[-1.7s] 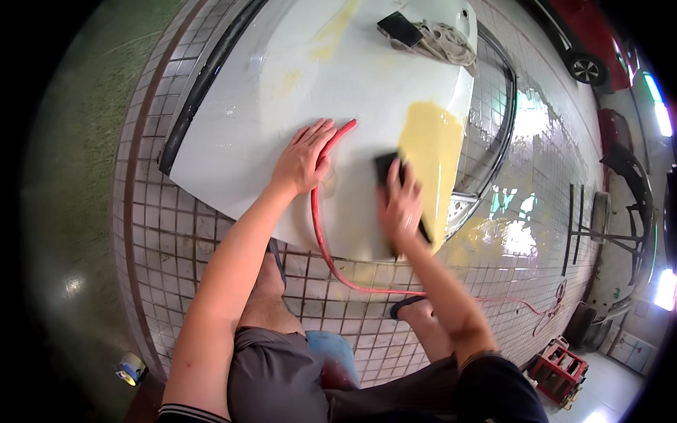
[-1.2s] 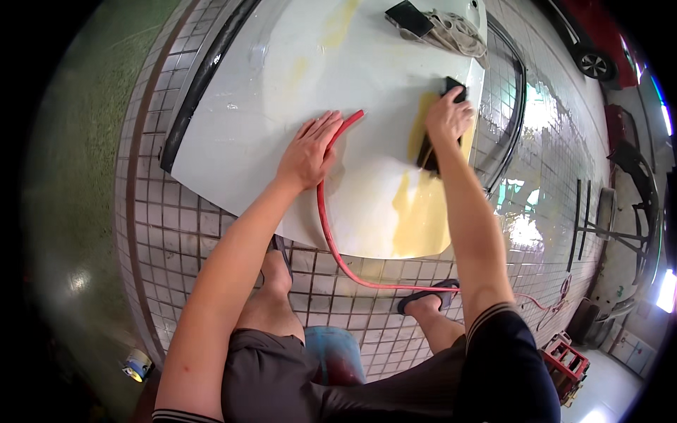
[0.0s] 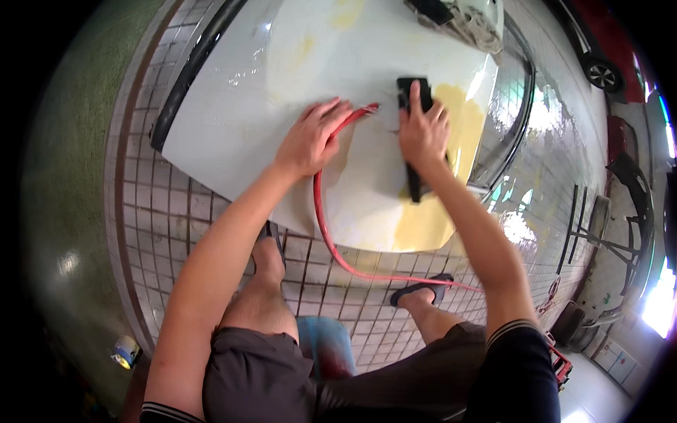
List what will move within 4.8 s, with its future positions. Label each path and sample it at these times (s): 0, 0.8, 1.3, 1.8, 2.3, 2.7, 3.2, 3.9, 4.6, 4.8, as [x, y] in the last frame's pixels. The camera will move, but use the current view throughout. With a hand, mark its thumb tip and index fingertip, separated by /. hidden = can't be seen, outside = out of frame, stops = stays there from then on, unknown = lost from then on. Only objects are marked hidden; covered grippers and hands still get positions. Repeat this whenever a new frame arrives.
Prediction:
black sanding block with sandpaper: [420, 137] [467, 112] [423, 143] [454, 127] [435, 133] [441, 130] [422, 161] [421, 164] [416, 155] [449, 129]
right hand: [412, 102]/[429, 75] [447, 86]/[465, 68] [409, 107]/[427, 81] [440, 104]/[457, 84] [432, 109]/[452, 90] [442, 104]/[461, 87] [416, 126]/[432, 99] [415, 126]/[432, 101] [412, 123]/[428, 95] [432, 108]/[448, 85]

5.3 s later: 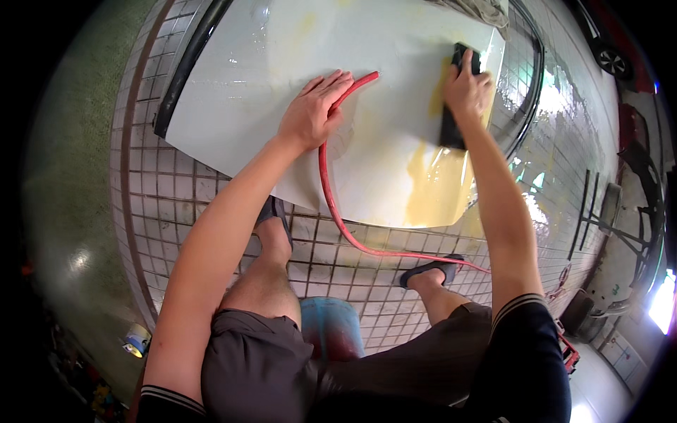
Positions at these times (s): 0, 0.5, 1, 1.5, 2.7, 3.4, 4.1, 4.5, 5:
black sanding block with sandpaper: [459, 95] [461, 101] [429, 208] [453, 234] [430, 255] [483, 210] [525, 352] [523, 345] [521, 346]
red water hose: [349, 238] [350, 239] [340, 246] [392, 249] [425, 325] [432, 290] [431, 275] [425, 274] [422, 269]
left hand: [336, 112]/[350, 84] [331, 110]/[351, 80] [327, 134]/[354, 110] [403, 139]/[423, 123] [430, 248]/[419, 222] [513, 203]/[502, 178] [541, 354]/[557, 314] [520, 341]/[533, 309] [509, 327]/[523, 299]
right hand: [448, 76]/[464, 57] [448, 77]/[463, 58] [412, 226]/[425, 197] [484, 212]/[473, 201] [469, 241]/[442, 236] [429, 306]/[403, 277] [437, 250]/[423, 254] [439, 241]/[425, 245] [439, 232]/[427, 236]

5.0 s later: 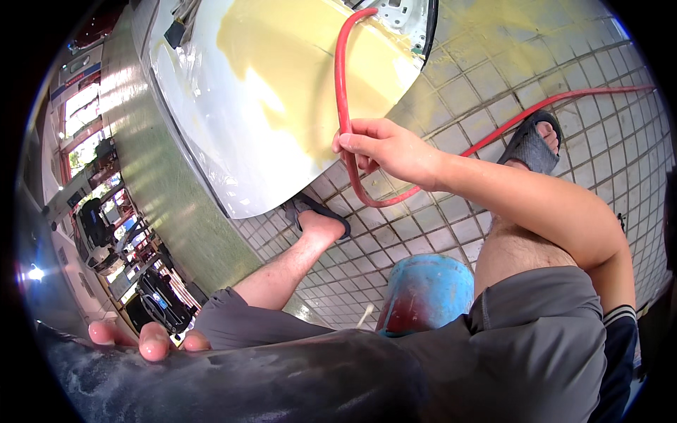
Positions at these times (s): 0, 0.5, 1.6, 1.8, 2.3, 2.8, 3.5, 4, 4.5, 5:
black sanding block with sandpaper: [227, 381] [217, 367] [253, 108] [313, 133] [307, 141] [300, 126] [290, 133] [286, 145] [298, 173] [318, 157]
red water hose: [364, 198] [369, 198] [441, 207] [446, 203] [441, 192] [446, 200] [454, 207] [463, 208] [441, 198] [434, 195]
left hand: [277, 327]/[177, 260] [243, 274]/[164, 241] [259, 74]/[229, 75] [314, 98]/[278, 87] [305, 113]/[271, 101] [312, 98]/[276, 80] [295, 106]/[259, 94] [289, 121]/[254, 107] [310, 159]/[281, 131] [336, 147]/[310, 115]
right hand: [339, 141]/[337, 155] [350, 125]/[349, 132] [395, 106]/[389, 107] [387, 109]/[387, 110] [382, 87]/[381, 95] [392, 114]/[377, 95] [398, 128]/[379, 111] [392, 135]/[380, 126] [400, 105]/[396, 89] [397, 103]/[393, 86]

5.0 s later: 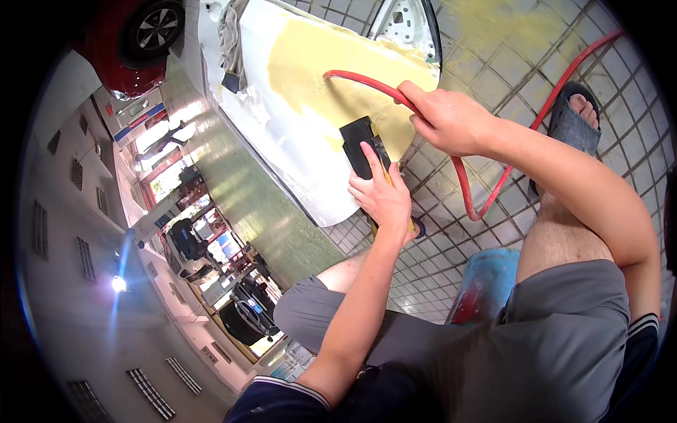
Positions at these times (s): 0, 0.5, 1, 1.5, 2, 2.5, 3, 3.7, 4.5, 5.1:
black sanding block with sandpaper: [374, 171] [300, 143] [281, 136] [311, 150] [279, 126] [305, 150] [323, 143] [329, 142] [310, 123] [279, 100]
red water hose: [465, 192] [468, 192] [470, 196] [478, 202] [467, 195] [474, 202] [468, 198] [471, 198] [466, 195] [402, 138]
left hand: [388, 160]/[357, 139] [305, 124]/[276, 122] [280, 113]/[257, 112] [312, 131]/[285, 123] [278, 100]/[256, 99] [307, 127]/[283, 127] [324, 122]/[297, 119] [300, 127]/[305, 124] [311, 107]/[285, 102] [306, 97]/[320, 96]
right hand: [417, 116]/[411, 101] [422, 112]/[414, 97] [422, 128]/[412, 110] [423, 142]/[394, 114] [420, 128]/[384, 94] [433, 139]/[393, 96] [430, 131]/[383, 102] [436, 127]/[388, 90] [429, 121]/[387, 82] [442, 168]/[401, 130]

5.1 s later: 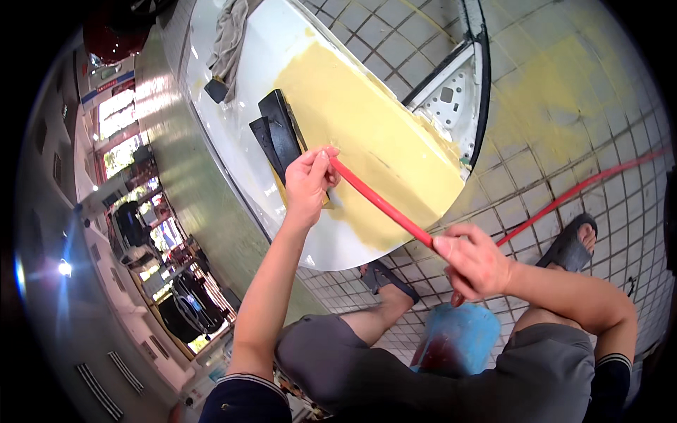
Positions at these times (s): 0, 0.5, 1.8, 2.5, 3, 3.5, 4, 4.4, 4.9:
black sanding block with sandpaper: [286, 143] [286, 143] [285, 211] [317, 212] [280, 211] [325, 195] [384, 208] [352, 169] [296, 161]
red water hose: [423, 237] [490, 227] [482, 186] [484, 179] [482, 187] [485, 181] [485, 184] [486, 179] [487, 178]
left hand: [321, 148]/[335, 150] [304, 136]/[276, 133] [270, 180]/[261, 188] [302, 194]/[286, 202] [266, 188]/[255, 194] [312, 172]/[288, 172] [380, 191]/[350, 189] [356, 153]/[323, 154] [287, 138]/[267, 145]
right hand: [450, 270]/[432, 242] [485, 210]/[467, 160] [464, 117]/[424, 92] [466, 120]/[435, 88] [462, 122]/[432, 92] [467, 120]/[436, 87] [465, 119]/[431, 86] [460, 110]/[423, 83] [462, 107]/[420, 78]

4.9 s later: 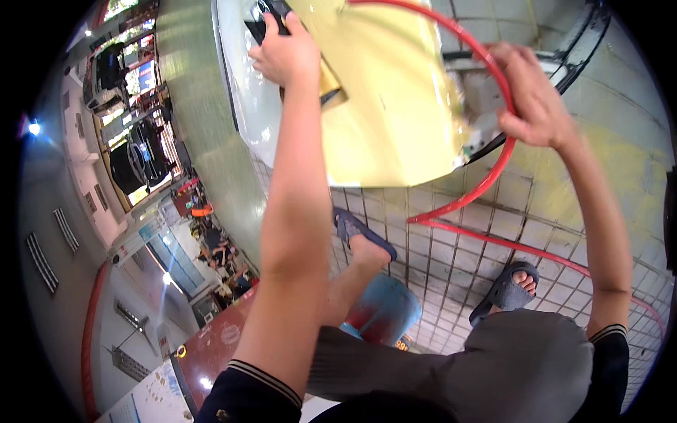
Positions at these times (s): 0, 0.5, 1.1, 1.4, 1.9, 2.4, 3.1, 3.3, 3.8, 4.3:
black sanding block with sandpaper: [296, 51] [305, 72] [312, 75] [377, 141] [326, 135] [325, 141] [311, 132] [270, 79] [274, 84] [293, 95]
red water hose: [481, 188] [479, 192] [481, 192] [485, 188] [482, 185] [475, 188] [471, 192] [465, 190] [465, 191] [471, 188]
left hand: [299, 21]/[274, 20] [304, 27]/[280, 25] [328, 26]/[306, 22] [395, 150]/[373, 122] [338, 123]/[316, 104] [337, 132]/[313, 111] [329, 127]/[306, 104] [279, 65]/[259, 54] [288, 71]/[267, 56] [303, 77]/[281, 59]
right hand: [508, 108]/[489, 51] [508, 110]/[487, 52] [511, 110]/[492, 53] [512, 115]/[494, 59] [510, 114]/[494, 61] [502, 109]/[487, 60] [499, 98]/[492, 66] [495, 90]/[487, 61] [497, 91]/[491, 62] [499, 96]/[491, 58]

